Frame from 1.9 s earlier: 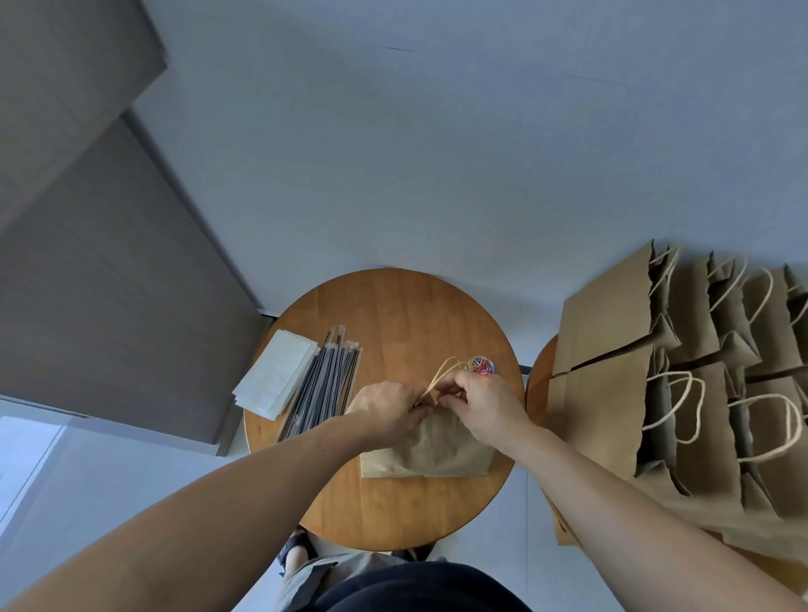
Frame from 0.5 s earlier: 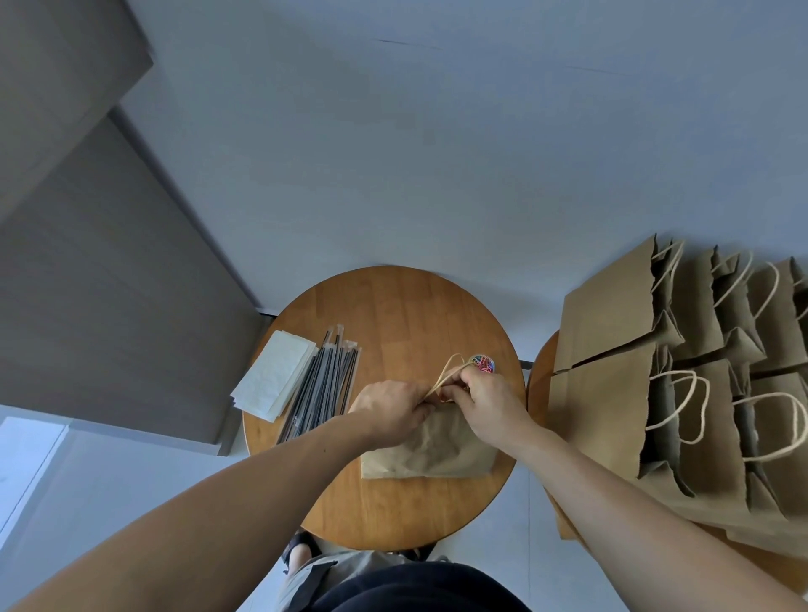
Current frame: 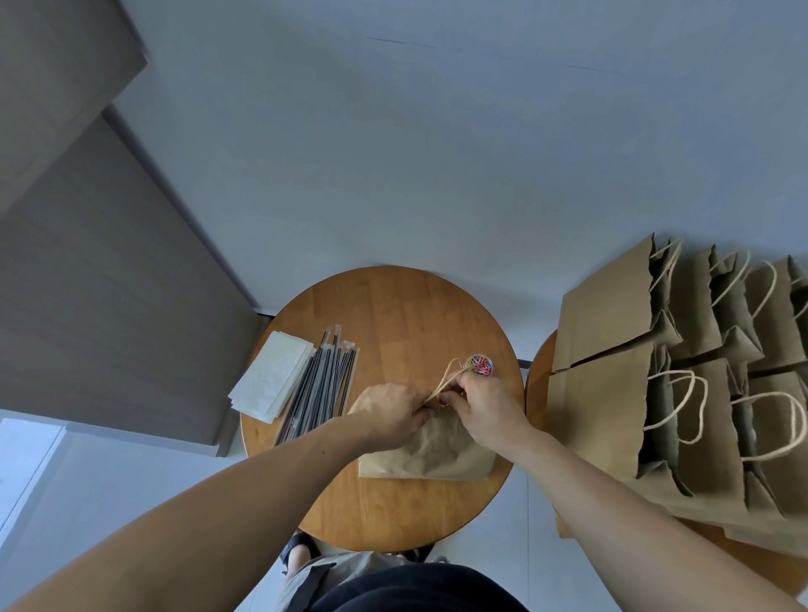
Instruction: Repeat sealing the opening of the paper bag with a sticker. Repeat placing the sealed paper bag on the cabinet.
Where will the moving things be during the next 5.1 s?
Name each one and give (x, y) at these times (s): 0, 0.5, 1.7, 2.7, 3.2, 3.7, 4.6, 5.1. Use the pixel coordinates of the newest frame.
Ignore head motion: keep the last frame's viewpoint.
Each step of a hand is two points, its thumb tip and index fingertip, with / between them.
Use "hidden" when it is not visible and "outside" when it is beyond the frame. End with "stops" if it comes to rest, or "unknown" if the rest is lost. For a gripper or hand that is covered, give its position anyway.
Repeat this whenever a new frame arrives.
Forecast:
brown paper bag with handles: (427, 445) (427, 446) (430, 448) outside hidden hidden hidden outside
left hand: (429, 404)/(430, 405) (428, 402)/(426, 406) (383, 444)/(380, 436) outside unknown
right hand: (443, 391)/(442, 391) (439, 404)/(436, 406) (480, 435)/(486, 429) (255, 170)/(270, 166) unknown

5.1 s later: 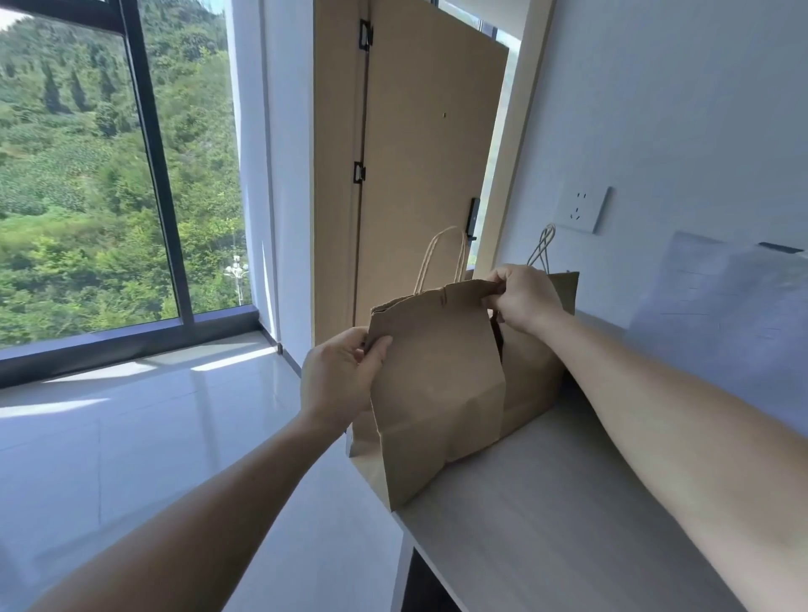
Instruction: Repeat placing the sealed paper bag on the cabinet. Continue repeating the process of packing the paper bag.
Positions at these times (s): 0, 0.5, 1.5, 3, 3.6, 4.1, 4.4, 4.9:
brown paper bag with handles: (432, 389) (435, 398) (522, 449) stops
left hand: (384, 337)/(379, 353) (392, 339)/(385, 349) outside unknown
right hand: (489, 304)/(484, 298) (496, 308)/(491, 296) outside unknown

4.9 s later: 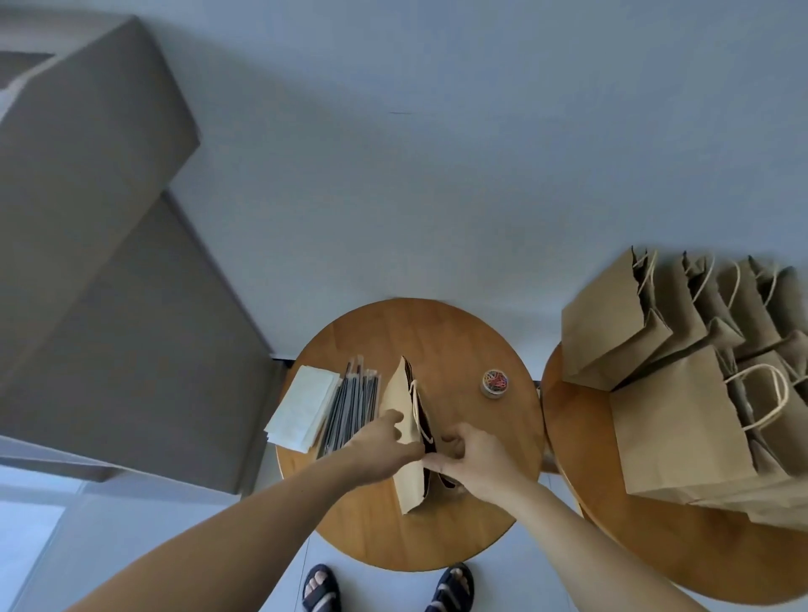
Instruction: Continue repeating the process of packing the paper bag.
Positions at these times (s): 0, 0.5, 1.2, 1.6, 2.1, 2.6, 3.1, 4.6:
brown paper bag with handles: (414, 438) (432, 428) (430, 446) (414, 442) stops
clear lidded plastic cup: outside outside outside outside outside outside outside (431, 325)
left hand: (425, 444)/(399, 412) (397, 434)/(391, 443) (414, 465)/(393, 402) (363, 346)/(344, 299) (133, 194)/(93, 112) outside outside (397, 455)/(391, 392)
right hand: (418, 455)/(439, 437) (449, 422)/(459, 422) (438, 443)/(452, 418) (445, 360)/(445, 321) (222, 214)/(228, 160) outside outside (414, 344)/(420, 271)

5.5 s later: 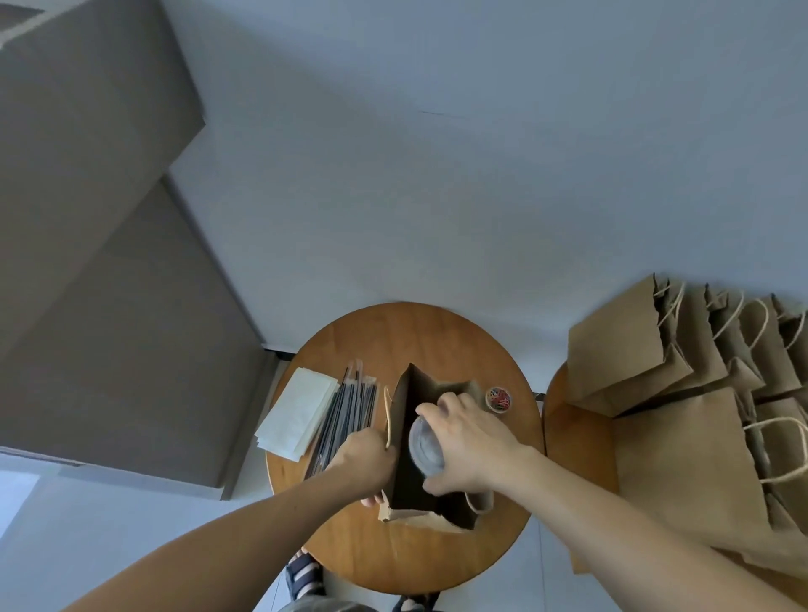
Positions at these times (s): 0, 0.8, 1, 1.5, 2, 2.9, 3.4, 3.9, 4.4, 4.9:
clear lidded plastic cup: (429, 445) (398, 465) (402, 463) (418, 463) stops
white paper napkin: (297, 411) (297, 411) (297, 411) (297, 411) (298, 411) (307, 417) (308, 418) (307, 432) (309, 428) (307, 436)
left hand: (385, 447)/(381, 459) (366, 459)/(374, 459) (376, 449)/(378, 461) (385, 471)/(384, 432) (264, 396)/(266, 393) (262, 405)/(267, 398) (282, 389)/(281, 398) (285, 413)/(286, 416) (289, 411)/(293, 412) (284, 418)/(289, 421)
right hand: (423, 482)/(417, 406) (393, 481)/(400, 431) (398, 490)/(406, 426) (422, 413)/(430, 421) (316, 390)/(318, 394) (305, 420)/(307, 430) (293, 420)/(303, 421) (346, 439)/(363, 440) (359, 436)/(356, 445) (343, 428)/(354, 449)

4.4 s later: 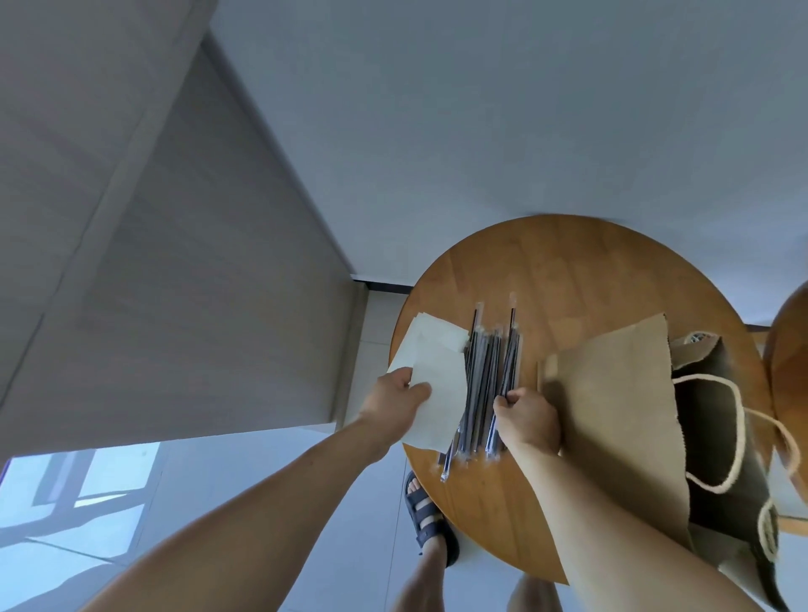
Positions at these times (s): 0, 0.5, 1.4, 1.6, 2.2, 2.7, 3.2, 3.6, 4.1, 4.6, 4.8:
brown paper bag with handles: (650, 442) (650, 442) (650, 442) (650, 442) (650, 442) (650, 442) (650, 442) (650, 442) (621, 445) (635, 478) (649, 455)
white paper napkin: (434, 385) (436, 396) (456, 367) (494, 374) (596, 413) (804, 400) outside outside (707, 325) (643, 404) (725, 402)
wrapped black straw: (504, 379) (503, 374) (486, 370) (505, 377) (616, 394) (807, 390) outside outside (703, 339) (633, 388) (703, 395)
left hand: (425, 379)/(428, 379) (421, 390)/(427, 393) (437, 370)/(451, 369) (490, 376)/(497, 381) (648, 400)/(631, 369) outside outside (599, 468)/(582, 390) (570, 450)/(567, 470) (598, 464)/(608, 480) (616, 464)/(620, 480)
right hand: (505, 398)/(502, 410) (483, 389)/(500, 415) (467, 386)/(485, 384) (486, 398)/(506, 410) (633, 394)/(630, 364) outside/(791, 339) outside outside (720, 325)/(722, 332) (670, 410)/(667, 406) (744, 414)/(745, 404)

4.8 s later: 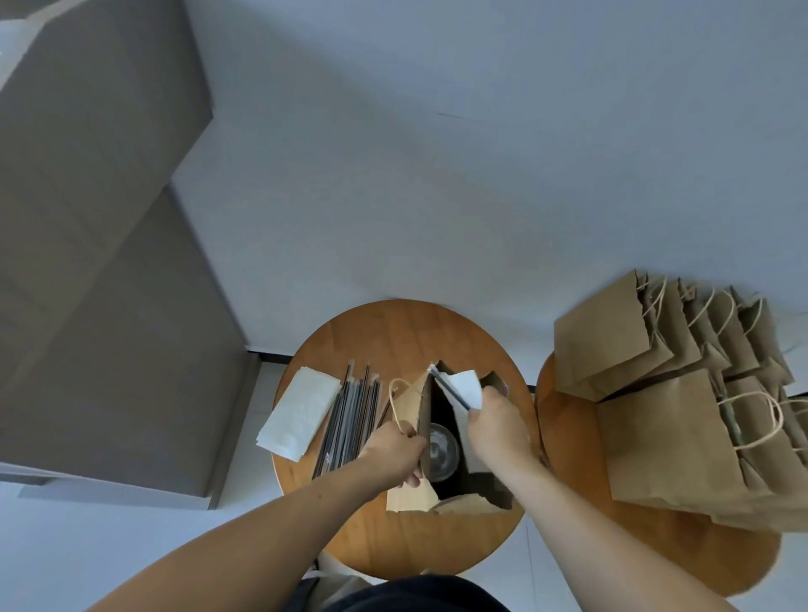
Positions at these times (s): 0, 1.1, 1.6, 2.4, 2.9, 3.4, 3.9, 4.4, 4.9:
brown paper bag with handles: (444, 448) (442, 439) (440, 438) (430, 443) (433, 445) (435, 444) (436, 458) (452, 454) (472, 435)
white paper napkin: (465, 397) (431, 429) (425, 427) (433, 443) (440, 455) hidden hidden hidden hidden
wrapped black straw: (460, 397) hidden hidden hidden (440, 442) hidden hidden hidden hidden
left hand: (414, 444)/(417, 456) (412, 450)/(416, 462) (402, 449)/(402, 463) (462, 500)/(445, 431) (472, 496)/(427, 464) (432, 472)/(425, 470) (425, 448)/(410, 452) (446, 431)/(448, 420) (467, 396)/(461, 402)
right hand: (472, 403)/(476, 399) (433, 426)/(434, 431) (429, 439)/(437, 426) (465, 391)/(452, 424) (472, 439)/(484, 450) (458, 455)/(448, 456) (466, 429)/(458, 424) (479, 424)/(477, 425) (514, 372)/(516, 387)

